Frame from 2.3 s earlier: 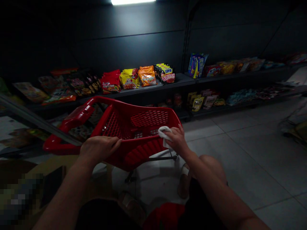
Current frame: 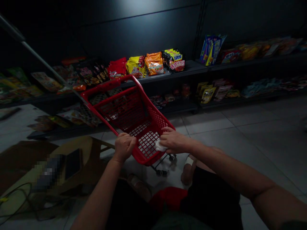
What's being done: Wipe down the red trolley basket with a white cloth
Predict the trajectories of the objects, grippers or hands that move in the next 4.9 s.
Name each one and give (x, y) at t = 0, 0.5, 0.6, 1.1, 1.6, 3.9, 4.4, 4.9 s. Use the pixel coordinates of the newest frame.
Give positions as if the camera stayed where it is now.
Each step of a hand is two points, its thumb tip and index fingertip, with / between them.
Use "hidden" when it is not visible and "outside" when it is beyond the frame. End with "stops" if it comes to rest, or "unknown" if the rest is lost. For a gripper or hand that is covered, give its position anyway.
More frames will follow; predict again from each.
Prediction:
red shopping trolley: (135, 125) (141, 122) (143, 121) (140, 124) (138, 123) (133, 121) stops
white cloth: (161, 146) (183, 130) (182, 134) (182, 139) (166, 151) (160, 156) (146, 170) hidden
left hand: (134, 138)/(134, 146) (137, 135)/(136, 142) (143, 136)/(143, 141) (155, 147)/(148, 154) (153, 144)/(146, 152) (154, 146)/(153, 143) stops
right hand: (164, 152)/(162, 149) (184, 131)/(184, 124) (183, 134)/(187, 128) (179, 138)/(181, 133) (167, 148)/(170, 143) (161, 151)/(162, 147) (146, 167)/(147, 160) unknown

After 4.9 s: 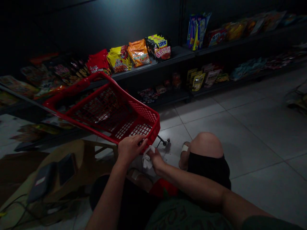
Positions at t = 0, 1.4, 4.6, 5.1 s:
red shopping trolley: (119, 117) (128, 126) (139, 132) (137, 129)
white cloth: hidden (155, 113) (121, 138) (121, 144)
left hand: (146, 139)/(145, 137) (148, 164)/(149, 163) (108, 128)/(103, 122) (106, 126)/(101, 121)

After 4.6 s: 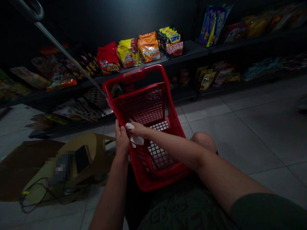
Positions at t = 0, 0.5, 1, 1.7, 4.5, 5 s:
red shopping trolley: (151, 131) (148, 128) (151, 127) (152, 125) (157, 135) (156, 134)
white cloth: (134, 135) (135, 142) (143, 152) (154, 168) hidden hidden
left hand: (123, 126)/(117, 119) (121, 124)/(115, 118) (124, 124)/(120, 117) (128, 124)/(123, 117) (143, 133)/(148, 129) (141, 133)/(145, 128)
right hand: (128, 131)/(127, 129) (131, 139)/(130, 137) unknown

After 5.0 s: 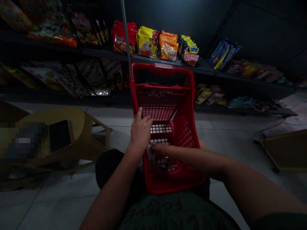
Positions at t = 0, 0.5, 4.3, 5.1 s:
red shopping trolley: (166, 128) (165, 127) (163, 125) (158, 127)
white cloth: hidden hidden (178, 141) (178, 110)
left hand: (152, 123)/(155, 120) (151, 123)/(154, 121) (146, 119)/(153, 117) (141, 114)/(146, 113)

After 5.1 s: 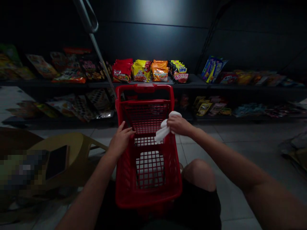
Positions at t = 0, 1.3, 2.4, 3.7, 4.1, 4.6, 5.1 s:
red shopping trolley: (148, 147) hidden (154, 145) (145, 120) (142, 120) (147, 120) (148, 120)
white cloth: (165, 128) (169, 197) (172, 105) (147, 148) (153, 140) (153, 144) (151, 151)
right hand: (170, 127)/(167, 128) (185, 192)/(181, 195) (174, 113)/(173, 106) (152, 158)/(151, 151) (151, 148)/(150, 142) (151, 152)/(151, 145) (150, 158)/(149, 153)

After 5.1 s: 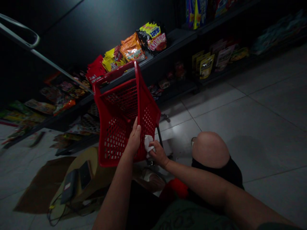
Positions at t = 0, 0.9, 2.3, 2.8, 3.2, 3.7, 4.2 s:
red shopping trolley: (127, 116) (127, 118) (128, 126) stops
white cloth: (149, 144) (143, 132) (158, 127) (150, 126) (156, 129) (151, 131) (150, 130)
left hand: (139, 125)/(137, 117) (139, 126)/(138, 118) (144, 129)/(141, 121) (145, 129)/(142, 121) (143, 130)/(141, 122) stops
right hand: (150, 150)/(147, 146) (145, 146)/(143, 136) (157, 129)/(156, 124) (149, 132)/(148, 120) (156, 134)/(155, 125) (151, 136)/(151, 125) (151, 135)/(150, 130)

